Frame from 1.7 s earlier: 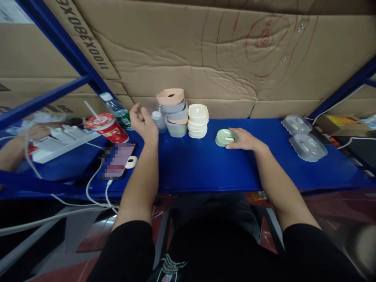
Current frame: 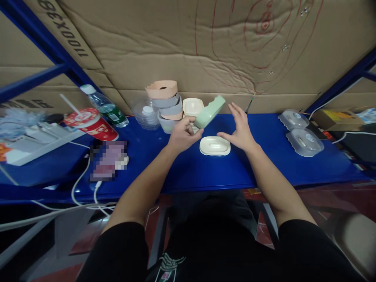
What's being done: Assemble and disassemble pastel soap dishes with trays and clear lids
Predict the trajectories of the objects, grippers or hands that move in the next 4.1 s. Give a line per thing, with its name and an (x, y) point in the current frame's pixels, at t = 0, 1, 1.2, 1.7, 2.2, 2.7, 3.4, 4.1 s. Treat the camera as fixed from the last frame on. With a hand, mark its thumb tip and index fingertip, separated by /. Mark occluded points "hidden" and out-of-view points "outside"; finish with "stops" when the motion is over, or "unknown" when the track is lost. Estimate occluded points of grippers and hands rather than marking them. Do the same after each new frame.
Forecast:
green soap dish: (210, 112) (163, 86) stops
cream drain tray: (215, 146) (214, 146) (215, 144) (221, 140) (226, 113) (192, 103) stops
clear-lidded grey soap dish: (293, 120) (293, 120) (293, 120) (293, 120) (293, 120) (293, 120) (294, 120) (259, 124)
clear-lidded grey soap dish: (304, 142) (304, 142) (304, 142) (304, 142) (304, 142) (304, 142) (304, 142) (281, 149)
left hand: (201, 130)/(197, 123) (161, 98)/(154, 85) (203, 136)/(203, 131) (207, 146)/(208, 143) (209, 145)/(212, 135) (207, 144)/(208, 134) stops
right hand: (216, 136)/(225, 103) (217, 152)/(214, 137) (220, 145)/(217, 138) (232, 137)/(231, 137) (234, 122)/(233, 118) (203, 103)/(204, 99) (276, 126)/(290, 119) (255, 142)/(262, 125)

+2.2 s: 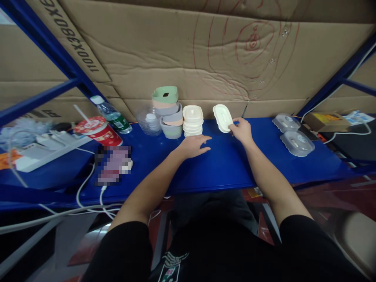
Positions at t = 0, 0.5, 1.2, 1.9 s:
cream drain tray: (223, 118) (191, 109) stops
clear-lidded grey soap dish: (286, 123) (286, 123) (285, 123) (253, 127)
clear-lidded grey soap dish: (297, 143) (297, 143) (297, 143) (275, 150)
right hand: (231, 126)/(229, 122) (201, 110)/(202, 106) (270, 129)/(282, 122) (251, 144)/(257, 128)

